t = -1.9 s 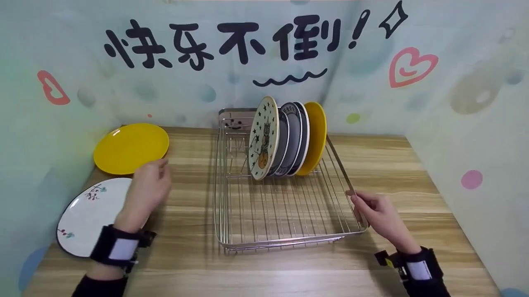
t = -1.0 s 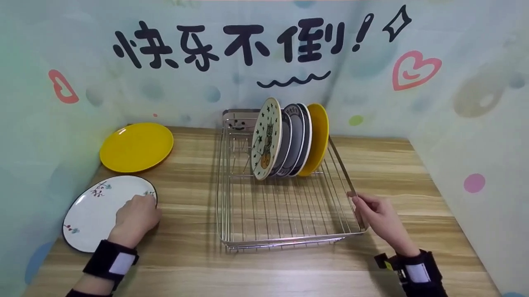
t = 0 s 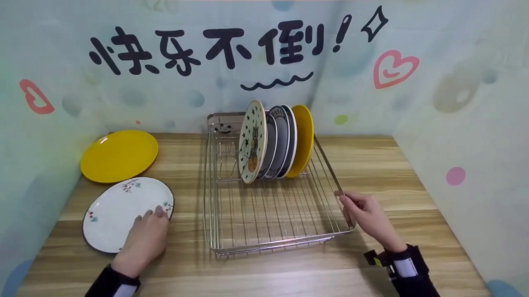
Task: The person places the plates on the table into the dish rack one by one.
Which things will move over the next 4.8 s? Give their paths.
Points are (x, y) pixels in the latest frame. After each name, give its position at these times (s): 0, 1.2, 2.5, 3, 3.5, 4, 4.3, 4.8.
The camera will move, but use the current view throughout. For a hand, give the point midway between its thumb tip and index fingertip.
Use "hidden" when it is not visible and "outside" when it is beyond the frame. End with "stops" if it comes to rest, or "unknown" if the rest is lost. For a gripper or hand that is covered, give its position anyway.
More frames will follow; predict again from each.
white floral plate with dark rim: (127, 214) (163, 196) (162, 196) (162, 196) (154, 188) (146, 170) (135, 147) (185, 124)
left hand: (162, 218) (110, 184) (128, 204) (127, 202) (121, 198) (116, 181) (107, 162) (150, 141)
right hand: (334, 190) (335, 191) (335, 191) (335, 190) (335, 191) (342, 187) (353, 166) (357, 152)

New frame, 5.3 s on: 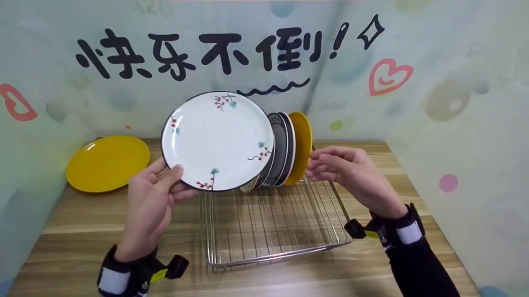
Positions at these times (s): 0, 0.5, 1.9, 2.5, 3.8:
white floral plate with dark rim: (218, 141) (241, 154) (253, 154) (260, 137) (243, 132)
left hand: (180, 153) (202, 160) (192, 159) (198, 178) (198, 180)
right hand: (313, 152) (290, 143) (285, 136) (291, 117) (248, 103)

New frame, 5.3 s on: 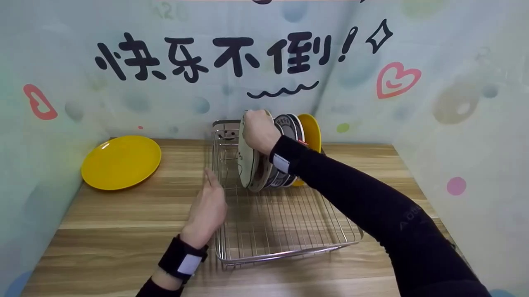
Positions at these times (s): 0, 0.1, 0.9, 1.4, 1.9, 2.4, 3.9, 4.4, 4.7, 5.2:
left hand: (211, 179) (211, 179) (211, 178) (210, 178) (212, 179) (210, 178) (210, 178) (211, 177) (212, 174) (154, 171)
right hand: (249, 120) (249, 121) (247, 124) (246, 125) (245, 121) (282, 115) (331, 185) stops

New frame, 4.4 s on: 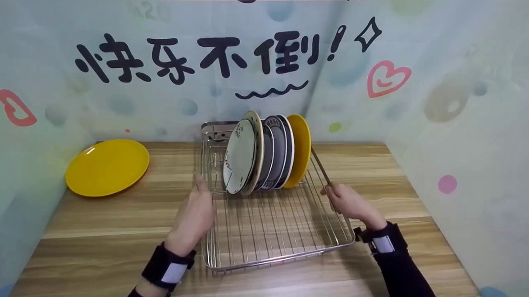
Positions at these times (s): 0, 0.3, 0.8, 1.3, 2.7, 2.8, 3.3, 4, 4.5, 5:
yellow plate: (107, 167) (107, 167) (107, 167) (108, 167) (115, 169) (117, 167) (116, 138) (140, 123) (163, 125) (188, 129)
left hand: (199, 181) (200, 178) (139, 177) (93, 189) (100, 183) (102, 180) (103, 154) (123, 142) (137, 141) (155, 145)
right hand: (322, 186) (322, 186) (323, 185) (323, 185) (322, 185) (322, 185) (322, 186) (322, 185) (325, 185) (337, 168)

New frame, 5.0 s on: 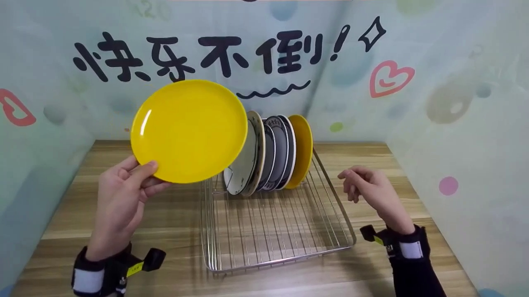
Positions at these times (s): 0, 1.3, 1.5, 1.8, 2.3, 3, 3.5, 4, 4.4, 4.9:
yellow plate: (189, 131) (246, 166) (249, 167) (257, 174) (259, 175) (260, 174) (256, 172) (254, 163) (250, 161) (251, 153)
left hand: (156, 149) (210, 171) (214, 173) (221, 178) (223, 179) (223, 177) (211, 170) (187, 164) (202, 174) (200, 182)
right hand: (339, 170) (306, 157) (304, 155) (301, 155) (292, 161) (293, 159) (291, 156) (289, 147) (285, 143) (284, 133)

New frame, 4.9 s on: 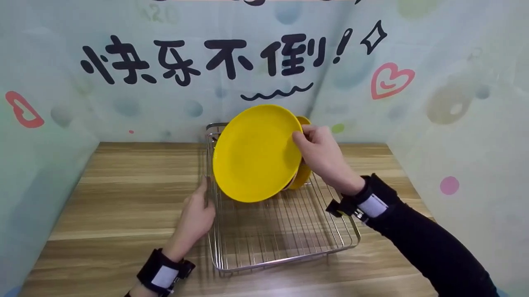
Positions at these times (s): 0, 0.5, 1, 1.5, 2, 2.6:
yellow plate: (258, 153) (248, 149) (240, 143) (234, 148) (229, 156) hidden
right hand: (290, 133) (273, 124) (253, 117) (241, 121) (231, 127) unknown

